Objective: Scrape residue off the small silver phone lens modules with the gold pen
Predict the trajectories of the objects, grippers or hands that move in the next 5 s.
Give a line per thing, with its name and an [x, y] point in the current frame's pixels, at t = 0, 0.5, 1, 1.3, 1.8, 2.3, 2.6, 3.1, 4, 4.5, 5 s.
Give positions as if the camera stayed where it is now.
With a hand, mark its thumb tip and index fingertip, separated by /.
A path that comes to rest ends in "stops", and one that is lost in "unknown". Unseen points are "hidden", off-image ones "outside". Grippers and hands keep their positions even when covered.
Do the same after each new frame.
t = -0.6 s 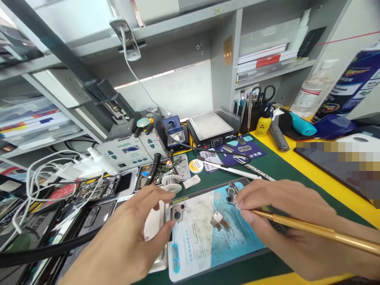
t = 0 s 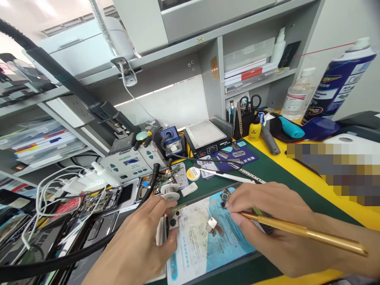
gold pen-style scraper knife: [297, 230] [281, 234] hidden hidden hidden hidden hidden hidden [253, 236] [247, 239] hidden
left hand: [169, 225]/[178, 207] [208, 236]/[206, 231] [204, 227]/[209, 226] [206, 225]/[208, 233] [206, 226]/[209, 231] [206, 225]/[208, 233] [206, 225]/[208, 231] [206, 225]/[208, 232] [207, 225]/[210, 231] [206, 225]/[212, 223] [207, 225]/[212, 226]
right hand: [243, 215]/[233, 219] [240, 223]/[232, 229] [234, 238]/[230, 241] [237, 240]/[227, 244] [234, 236]/[225, 239] [234, 235]/[227, 241] [231, 233]/[227, 240] [233, 232]/[229, 241] [229, 225]/[229, 230] [222, 225]/[223, 227] unknown

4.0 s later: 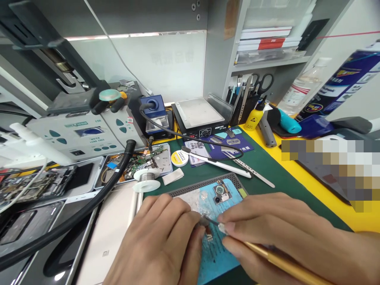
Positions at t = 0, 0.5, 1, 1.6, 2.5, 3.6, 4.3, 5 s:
gold pen-style scraper knife: [273, 258] [266, 263] hidden hidden [264, 272] stops
left hand: [197, 227]/[199, 236] [195, 227]/[203, 224] [196, 228]/[202, 228] [195, 228]/[201, 228] [196, 228]/[198, 237] [197, 226]/[196, 240] stops
right hand: [237, 239]/[230, 240] [227, 239]/[222, 235] unknown

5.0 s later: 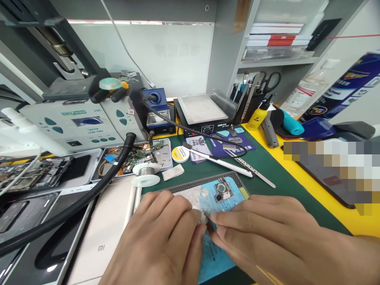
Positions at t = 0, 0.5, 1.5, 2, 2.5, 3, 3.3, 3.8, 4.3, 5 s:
gold pen-style scraper knife: [268, 275] [269, 273] [273, 272] [273, 274] [273, 273] [271, 272] [271, 271] [271, 269] [284, 201] [260, 186]
left hand: [197, 224]/[197, 238] [197, 225]/[197, 237] [192, 225]/[197, 236] [194, 224]/[201, 229] [196, 227]/[199, 235] [194, 224]/[201, 231] [195, 222]/[203, 228] [196, 223]/[202, 231] [195, 224]/[199, 227] [195, 224]/[204, 227]
right hand: [242, 244]/[227, 248] [245, 245]/[226, 246] [243, 238]/[228, 245] [241, 241]/[232, 248] [241, 242]/[227, 243] [240, 238]/[230, 245] [240, 239]/[228, 243] [238, 238]/[222, 237] [227, 216]/[228, 215] [232, 209]/[233, 205]

